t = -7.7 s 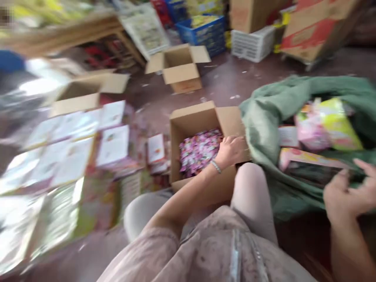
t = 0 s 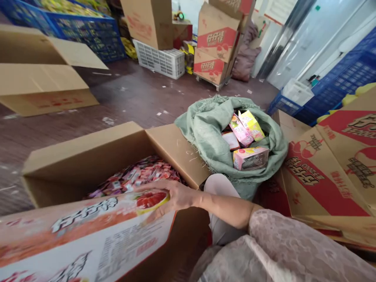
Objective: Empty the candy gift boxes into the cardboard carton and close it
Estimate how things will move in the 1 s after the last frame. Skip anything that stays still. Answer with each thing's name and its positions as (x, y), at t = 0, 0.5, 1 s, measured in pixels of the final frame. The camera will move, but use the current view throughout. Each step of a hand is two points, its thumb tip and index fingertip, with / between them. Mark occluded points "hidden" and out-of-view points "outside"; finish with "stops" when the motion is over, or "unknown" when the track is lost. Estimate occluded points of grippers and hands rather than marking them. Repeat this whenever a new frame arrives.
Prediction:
orange-pink grapefruit candy box: (88, 235) (239, 129) (244, 122)
right hand: (142, 223)/(131, 202) (248, 145)/(253, 131) (248, 130)/(244, 121)

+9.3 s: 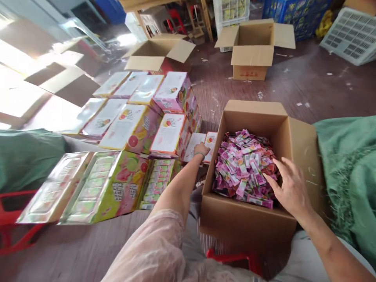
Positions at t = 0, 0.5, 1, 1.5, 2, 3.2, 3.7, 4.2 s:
orange-pink grapefruit candy box: (210, 146) (210, 146) (210, 146) (210, 146) (210, 146) hidden (203, 167) (210, 204)
left hand: (208, 149)/(203, 145) (214, 137)/(209, 133) (217, 138)/(213, 133) (214, 127)/(215, 122) (219, 135)/(219, 133) unknown
right hand: (266, 173)/(273, 159) (256, 173)/(260, 165) (254, 174)/(258, 167) (254, 172)/(258, 167) (255, 174)/(257, 169) (260, 179)/(260, 175) (251, 185)/(251, 183) (222, 204)/(224, 178)

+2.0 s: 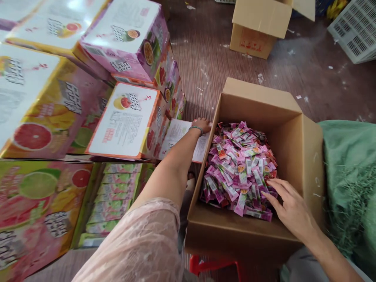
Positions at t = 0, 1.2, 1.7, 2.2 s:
orange-pink grapefruit candy box: (201, 147) hidden (192, 176) hidden
right hand: (267, 193)/(266, 183) (271, 198)/(269, 192) (258, 204)/(257, 200) (233, 266)/(240, 228)

